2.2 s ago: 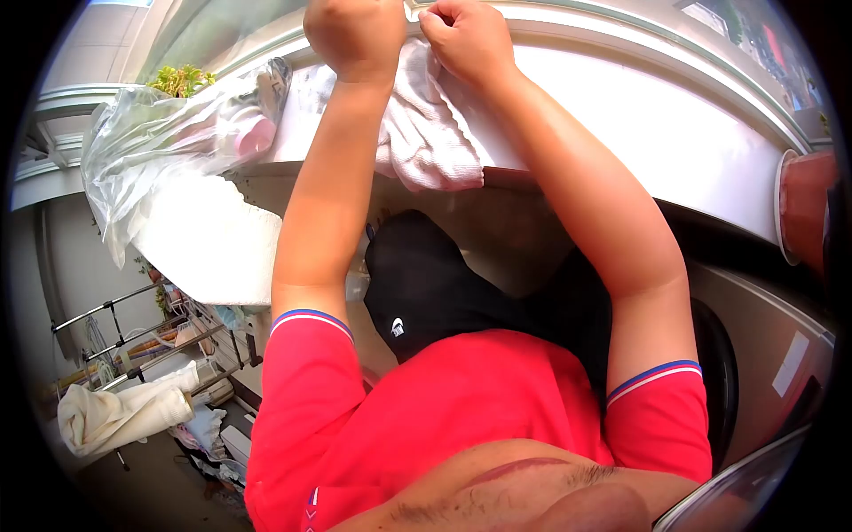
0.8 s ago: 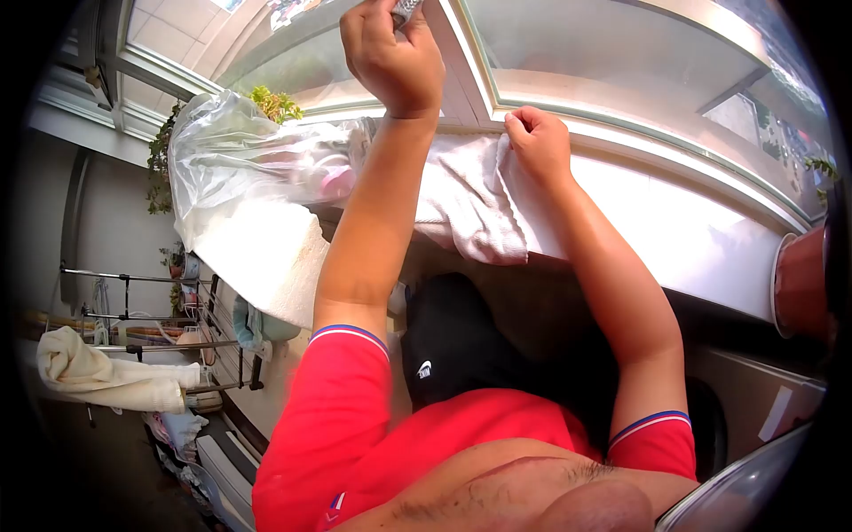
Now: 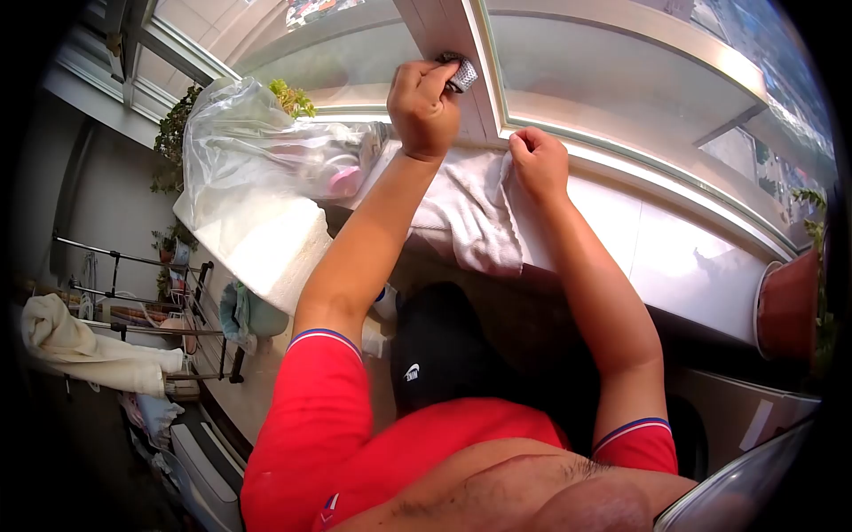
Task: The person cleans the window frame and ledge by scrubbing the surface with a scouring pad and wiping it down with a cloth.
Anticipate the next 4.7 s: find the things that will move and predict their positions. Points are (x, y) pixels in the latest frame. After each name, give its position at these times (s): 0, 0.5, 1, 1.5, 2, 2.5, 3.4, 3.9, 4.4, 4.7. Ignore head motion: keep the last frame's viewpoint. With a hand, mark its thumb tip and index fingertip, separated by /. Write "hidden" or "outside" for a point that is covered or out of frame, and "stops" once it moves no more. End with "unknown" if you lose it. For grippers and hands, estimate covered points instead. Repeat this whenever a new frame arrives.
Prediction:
silver mesh scouring pad: (458, 73) (460, 95) (462, 113) (463, 127) (453, 125) (441, 129) (449, 135) stops
left hand: (437, 74)/(452, 58) (438, 34)/(444, 26) (436, 48)/(436, 44) (463, 129)/(455, 120) (460, 119)/(444, 114) (456, 117)/(442, 119) (460, 135)/(447, 137) (458, 137)/(450, 136) (444, 117)/(437, 124) (455, 130)/(446, 142)

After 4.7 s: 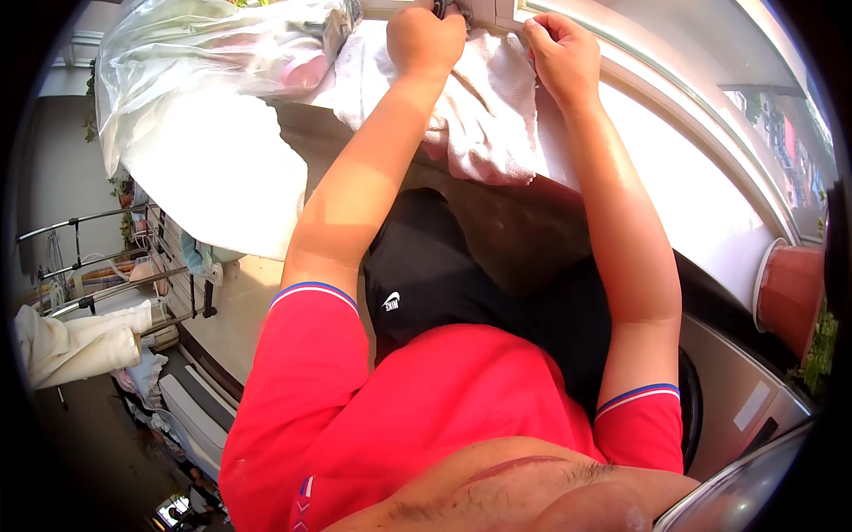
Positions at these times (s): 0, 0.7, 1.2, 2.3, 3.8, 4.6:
silver mesh scouring pad: (450, 11) (396, 17) (421, 17) hidden hidden (436, 17)
left hand: (454, 7)/(439, 21) (383, 8)/(364, 13) (415, 8)/(401, 9) outside outside (426, 4)/(407, 1)
right hand: (529, 23)/(527, 27) (526, 21)/(522, 28) (519, 25)/(517, 25) (478, 72)/(481, 63) (488, 58)/(487, 50) (484, 53)/(483, 47)

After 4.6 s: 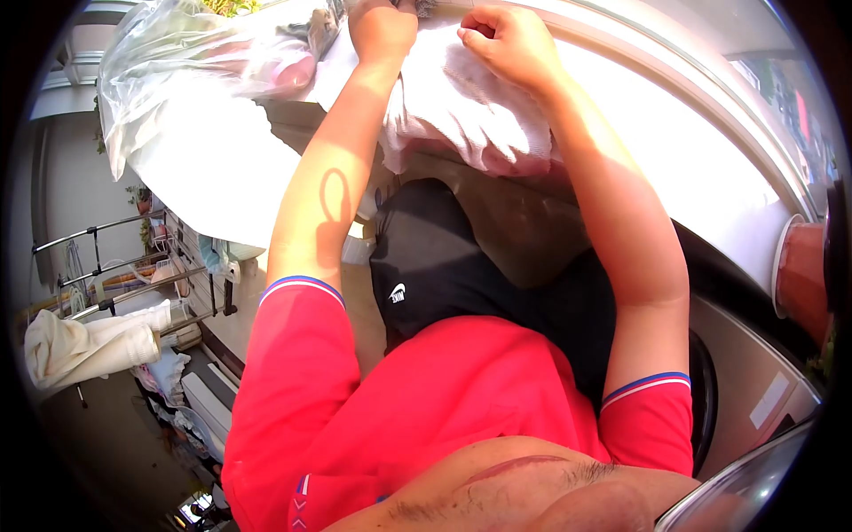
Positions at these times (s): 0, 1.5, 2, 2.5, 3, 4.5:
silver mesh scouring pad: (418, 7) (431, 11) (449, 12) (464, 18) hidden outside
left hand: outside outside outside outside/(448, 2) outside outside
right hand: (462, 35)/(462, 29) (461, 28)/(465, 23) (463, 25)/(466, 19) (481, 5)/(484, 5) (470, 16)/(473, 15) (480, 19)/(476, 18)

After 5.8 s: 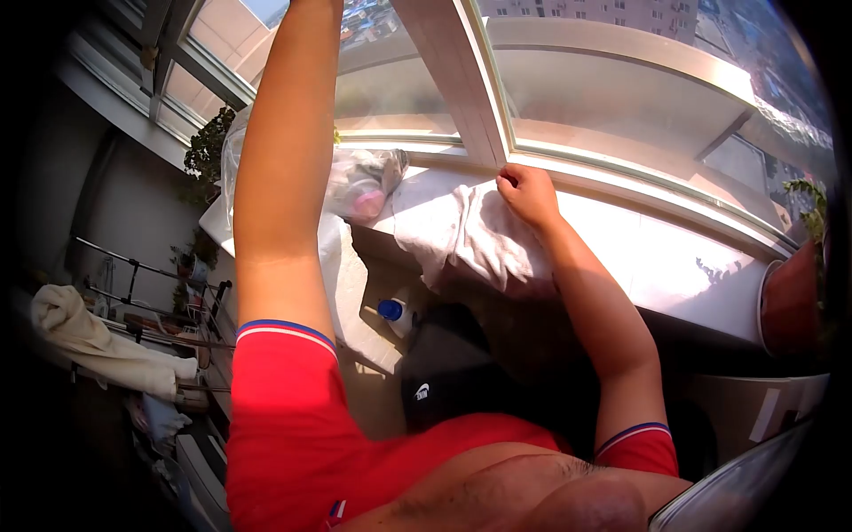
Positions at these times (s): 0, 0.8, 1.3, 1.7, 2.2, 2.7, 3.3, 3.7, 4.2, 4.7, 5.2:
silver mesh scouring pad: hidden (493, 173) (651, 254) (514, 217) (493, 191) (643, 202) (628, 200) (613, 195) (594, 191) (593, 193) (570, 199)
left hand: outside (475, 155)/(490, 167) (502, 171)/(504, 177) (495, 172)/(496, 178) (466, 170)/(464, 175) stops
right hand: (500, 179)/(499, 177) (491, 176)/(498, 168) (642, 260)/(651, 248) (487, 264)/(520, 227) (477, 219)/(498, 199) (632, 196)/(640, 193) (622, 192)/(635, 192) (548, 171)/(561, 165) (588, 186)/(599, 183) (584, 183)/(597, 184) (565, 177)/(582, 179)

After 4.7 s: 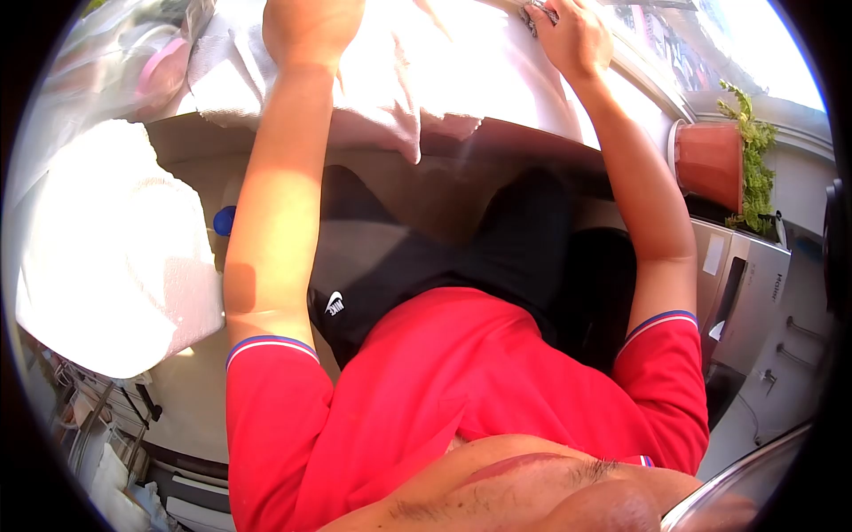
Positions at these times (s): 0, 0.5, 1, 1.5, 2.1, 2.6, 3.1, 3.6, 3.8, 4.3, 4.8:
silver mesh scouring pad: (538, 17) (505, 18) (494, 21) (495, 23) (532, 86) (529, 89) (548, 84) outside outside outside outside
white cleaning cloth: (366, 73) (366, 73) (366, 73) (366, 73) (366, 73) (417, 68) (417, 72) (387, 92) stops
left hand: outside outside outside outside outside (460, 39)/outside (425, 50)/outside (400, 33)/outside (400, 32)/outside (389, 38)/outside (383, 35)/outside
right hand: (526, 3)/(543, 8) outside outside outside (528, 67)/(540, 73) (529, 76)/(537, 82) (540, 71)/(555, 70) outside outside outside outside

